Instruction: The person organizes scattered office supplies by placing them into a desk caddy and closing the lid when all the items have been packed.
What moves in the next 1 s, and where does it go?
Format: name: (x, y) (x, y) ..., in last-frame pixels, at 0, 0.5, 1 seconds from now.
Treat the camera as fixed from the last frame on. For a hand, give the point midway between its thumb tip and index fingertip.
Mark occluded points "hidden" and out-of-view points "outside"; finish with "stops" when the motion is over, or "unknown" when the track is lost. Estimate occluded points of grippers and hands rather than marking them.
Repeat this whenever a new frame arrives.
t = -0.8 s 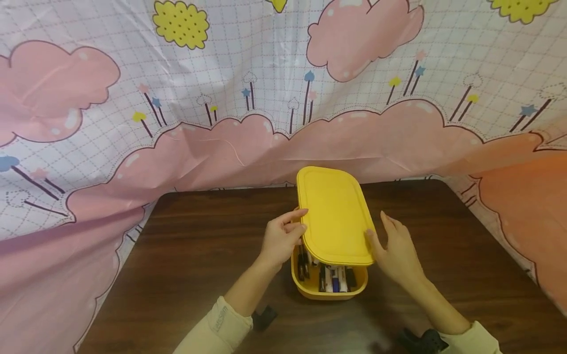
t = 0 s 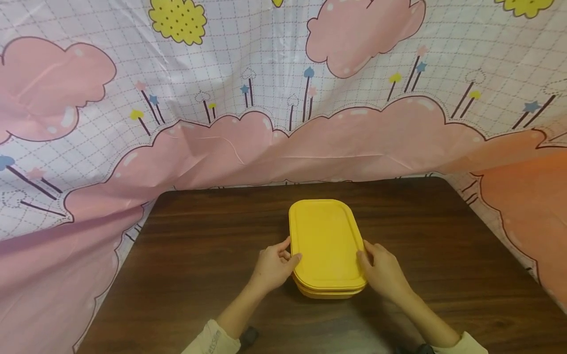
right hand: (364, 244) (362, 252) (360, 233)

